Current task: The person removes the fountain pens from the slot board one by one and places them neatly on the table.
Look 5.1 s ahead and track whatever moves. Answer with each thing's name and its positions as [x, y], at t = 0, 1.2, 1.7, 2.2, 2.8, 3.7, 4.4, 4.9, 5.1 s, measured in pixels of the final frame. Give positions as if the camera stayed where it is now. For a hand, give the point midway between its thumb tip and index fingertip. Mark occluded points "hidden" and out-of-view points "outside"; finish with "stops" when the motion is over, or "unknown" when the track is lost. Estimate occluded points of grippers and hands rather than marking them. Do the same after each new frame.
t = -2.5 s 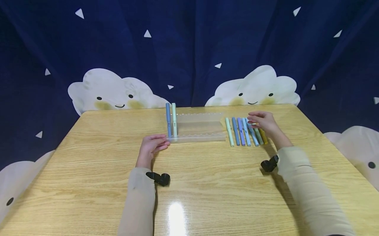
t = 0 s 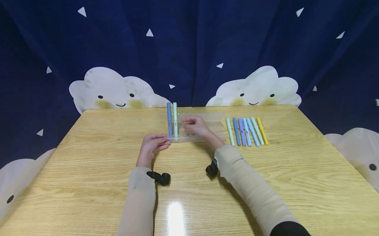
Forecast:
pale green fountain pen: [176, 120] [175, 120] [175, 118] [176, 117] [186, 119] [201, 123] [214, 126] [222, 128] [228, 128]
right hand: [185, 124] [177, 123] [178, 119] [178, 118] [188, 119] [203, 122] [216, 124] [224, 126] [230, 127]

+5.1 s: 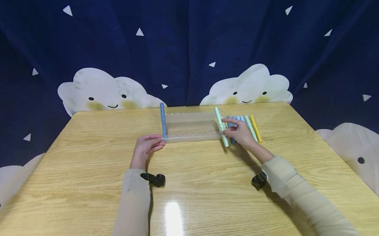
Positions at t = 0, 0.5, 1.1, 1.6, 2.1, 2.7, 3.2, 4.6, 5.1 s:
pale green fountain pen: [221, 127] [239, 128] [257, 123] [263, 122] [262, 127] stops
right hand: [223, 126] [239, 126] [259, 122] [264, 120] [263, 124] [262, 126] [261, 127] [246, 113] [232, 114]

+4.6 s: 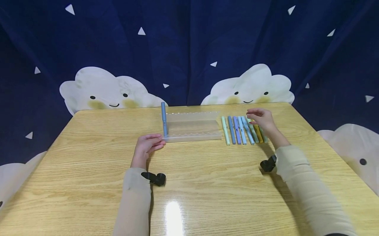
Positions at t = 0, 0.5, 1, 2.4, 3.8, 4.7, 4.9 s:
dark blue fountain pen: [165, 119] [165, 119] [165, 119] [165, 119] [164, 119] [170, 118] [174, 120]
right hand: [247, 113] [233, 114] [216, 116] [175, 120] [163, 124] [169, 121] [172, 122]

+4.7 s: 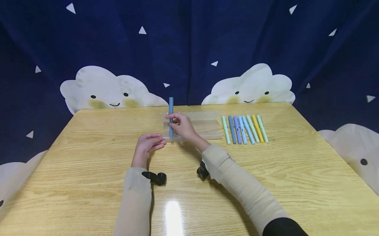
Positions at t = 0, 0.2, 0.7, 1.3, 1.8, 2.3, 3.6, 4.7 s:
dark blue fountain pen: [171, 118] [174, 120] [183, 123] [191, 126] [202, 127] [214, 129] [255, 121] [268, 127]
right hand: [170, 121] [172, 122] [182, 124] [191, 127] [202, 127] [213, 128] [255, 120] [269, 123]

